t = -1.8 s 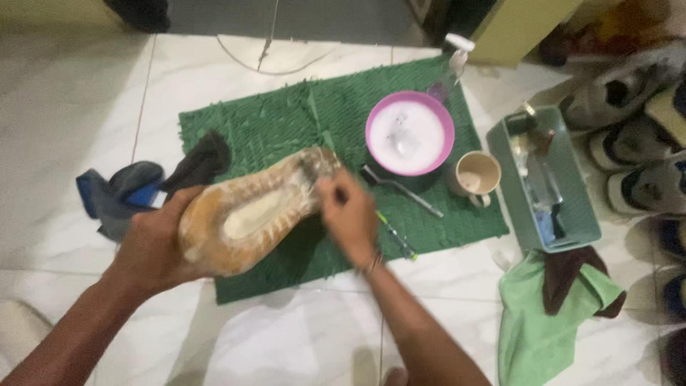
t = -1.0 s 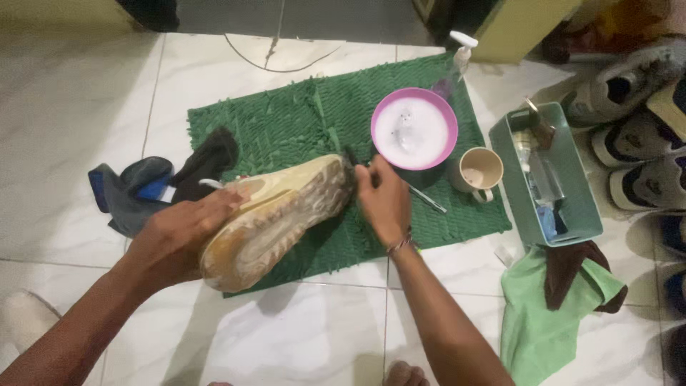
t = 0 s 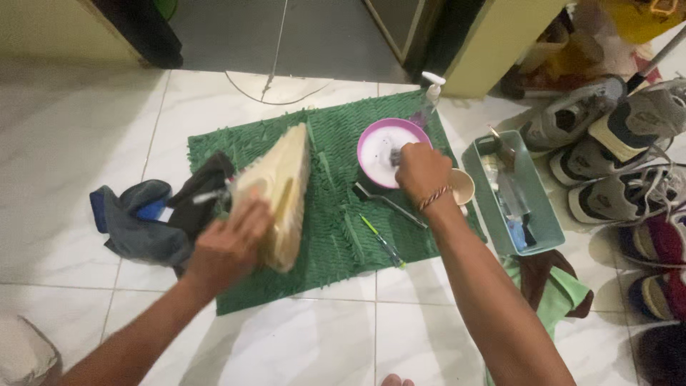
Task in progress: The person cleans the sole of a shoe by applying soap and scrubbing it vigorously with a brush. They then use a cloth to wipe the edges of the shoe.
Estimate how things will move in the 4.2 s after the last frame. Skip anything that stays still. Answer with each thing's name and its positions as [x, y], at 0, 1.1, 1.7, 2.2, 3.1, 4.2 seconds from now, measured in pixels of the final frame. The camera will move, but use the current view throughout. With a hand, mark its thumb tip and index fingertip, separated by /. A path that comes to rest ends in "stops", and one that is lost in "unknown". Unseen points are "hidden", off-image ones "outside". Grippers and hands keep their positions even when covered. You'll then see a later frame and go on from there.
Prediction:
beige sneaker: [273, 198] [287, 209] [274, 221] [285, 226] [286, 224] [281, 228]
black scrubbing brush: [398, 157] [410, 178] [294, 239] [288, 230] [316, 229] [334, 222]
left hand: [256, 234]/[264, 209] [309, 173]/[290, 163] [281, 280]/[252, 186] [301, 283]/[272, 208] [297, 286]/[256, 197] [300, 281]/[248, 200]
right hand: [413, 162]/[415, 158] [418, 194]/[422, 184] [321, 202]/[329, 214] [319, 202]/[323, 210] [327, 205]/[335, 219] [340, 200]/[339, 213]

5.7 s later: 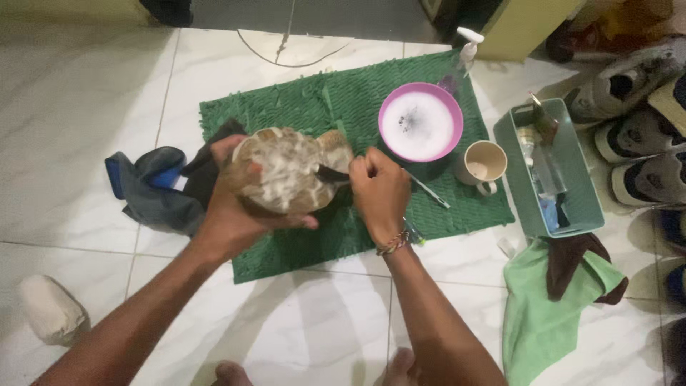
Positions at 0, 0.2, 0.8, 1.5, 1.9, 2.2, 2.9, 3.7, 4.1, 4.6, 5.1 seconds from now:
beige sneaker: [287, 172] [288, 168] [306, 187] [292, 170] [286, 146] [281, 145] [275, 157] [280, 168] [297, 177] [304, 172] [305, 168]
black scrubbing brush: [343, 176] [344, 179] [339, 170] [332, 167] [342, 140] [323, 173] [345, 177] [342, 176] [347, 157] [354, 149] [357, 153]
left hand: [315, 226]/[291, 148] [323, 214]/[275, 140] [320, 247]/[313, 140] [296, 225]/[299, 117] [304, 191]/[263, 104] [311, 190]/[261, 121] [303, 198]/[237, 135] [298, 223]/[264, 140] [288, 233]/[298, 170] [295, 223]/[304, 152] [295, 220]/[301, 148]
right hand: [352, 157]/[355, 172] [352, 156]/[360, 177] [341, 127]/[365, 156] [331, 137]/[347, 158] [339, 124]/[343, 141] [346, 144]/[352, 161] [353, 164]/[358, 181] [342, 162]/[356, 175] [341, 137]/[358, 151] [338, 142]/[348, 151] [343, 146]/[353, 156]

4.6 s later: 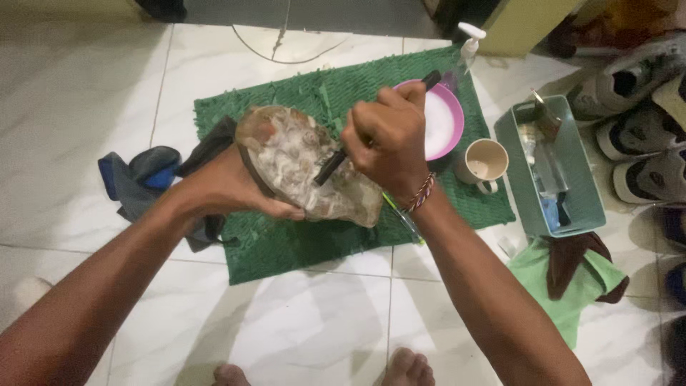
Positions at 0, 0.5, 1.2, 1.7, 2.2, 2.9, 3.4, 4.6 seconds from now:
beige sneaker: [302, 169] [303, 165] [292, 177] [299, 201] [302, 199] [319, 201] [321, 218] [301, 219]
black scrubbing brush: [354, 147] [356, 151] [353, 199] [346, 199] [348, 205] [357, 204] [369, 194] [351, 181]
left hand: [292, 222]/[302, 148] [292, 219]/[299, 144] [296, 233]/[288, 147] [289, 256]/[293, 169] [300, 253]/[296, 157] [322, 260]/[322, 181] [327, 281]/[321, 179] [290, 280]/[288, 180]
right hand: [337, 139]/[347, 148] [342, 144]/[352, 154] [361, 172]/[361, 185] [360, 175]/[371, 195] [364, 182]/[365, 187] [363, 181]/[365, 196] [382, 168]/[377, 179] [357, 150]/[369, 170]

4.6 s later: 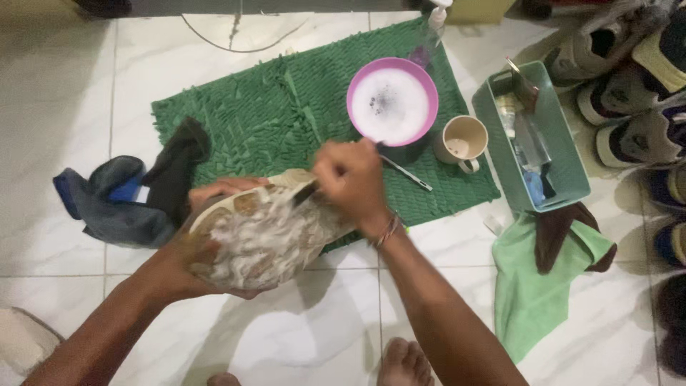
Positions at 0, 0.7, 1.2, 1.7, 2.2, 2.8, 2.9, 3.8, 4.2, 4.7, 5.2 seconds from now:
beige sneaker: [268, 231] [272, 235] [264, 228] [269, 234] [275, 226] [287, 225] [285, 224] [276, 217] [283, 210] [274, 209] [278, 191]
black scrubbing brush: [319, 183] [323, 216] [323, 213] [337, 196] [310, 209] [332, 211] [343, 205] [308, 195] [316, 161] [294, 174] [347, 132]
left hand: [263, 295]/[248, 191] [272, 300]/[245, 232] [266, 260]/[228, 212] [279, 267]/[235, 211] [276, 266]/[252, 204] [276, 282]/[266, 221] [272, 285]/[262, 221] [256, 285]/[288, 180] [249, 274]/[287, 173] [251, 270]/[287, 172] [270, 254]/[273, 162]
right hand: [322, 151]/[336, 170] [340, 186]/[343, 196] [344, 184]/[351, 204] [348, 176]/[363, 201] [333, 186]/[342, 202] [342, 192]/[352, 212] [345, 190]/[354, 208] [310, 154]/[319, 161] [311, 128]/[334, 146] [291, 133]/[299, 135] [368, 105]/[374, 130]

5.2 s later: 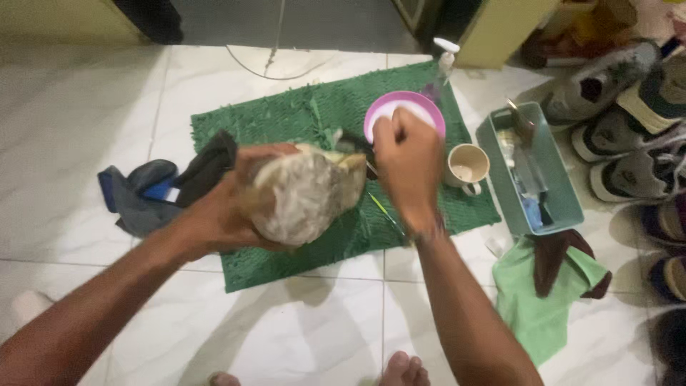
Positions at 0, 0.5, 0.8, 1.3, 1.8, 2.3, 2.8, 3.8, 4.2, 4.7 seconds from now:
beige sneaker: [302, 193] [301, 163] [305, 177] [309, 184] [309, 180] [310, 182] [312, 183] [306, 185] [310, 191] [312, 184]
black scrubbing brush: [364, 145] [327, 222] [340, 190] [335, 182] [324, 187] [334, 190] [341, 182] [346, 187] [364, 170] [366, 168]
left hand: [291, 251]/[300, 167] [278, 206]/[291, 184] [289, 233]/[299, 199] [297, 230]/[293, 180] [308, 238]/[299, 172] [316, 236]/[297, 162] [327, 229]/[301, 155] [319, 245]/[303, 163] [315, 252]/[313, 178] [314, 240]/[304, 163]
right hand: [384, 123]/[387, 144] [351, 175]/[358, 195] [359, 166]/[361, 184] [357, 177]/[361, 195] [347, 178]/[356, 198] [349, 177]/[356, 204] [342, 157]/[356, 180] [344, 160]/[367, 186] [360, 150]/[374, 178] [369, 151]/[376, 176]

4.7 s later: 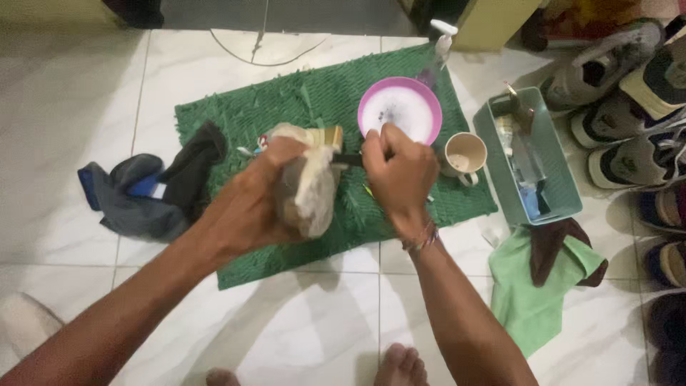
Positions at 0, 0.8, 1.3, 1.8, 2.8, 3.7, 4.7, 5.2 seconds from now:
beige sneaker: [305, 177] [299, 174] [302, 176] [273, 156] [277, 161] [281, 175] [300, 158] [309, 171]
black scrubbing brush: [360, 160] [328, 177] [352, 169] [366, 188] [374, 182] [380, 189] [349, 183] [359, 175]
left hand: [308, 233]/[297, 155] [310, 229]/[288, 148] [318, 226]/[294, 148] [321, 220]/[298, 149] [320, 221]/[298, 151] [307, 234]/[301, 148] [344, 208]/[283, 139] [342, 224]/[293, 158]
right hand: [364, 143]/[371, 168] [335, 154]/[344, 176] [356, 147]/[370, 176] [362, 154]/[384, 184] [375, 139]/[393, 173] [370, 146]/[389, 179] [359, 142]/[379, 177] [365, 136]/[383, 174]

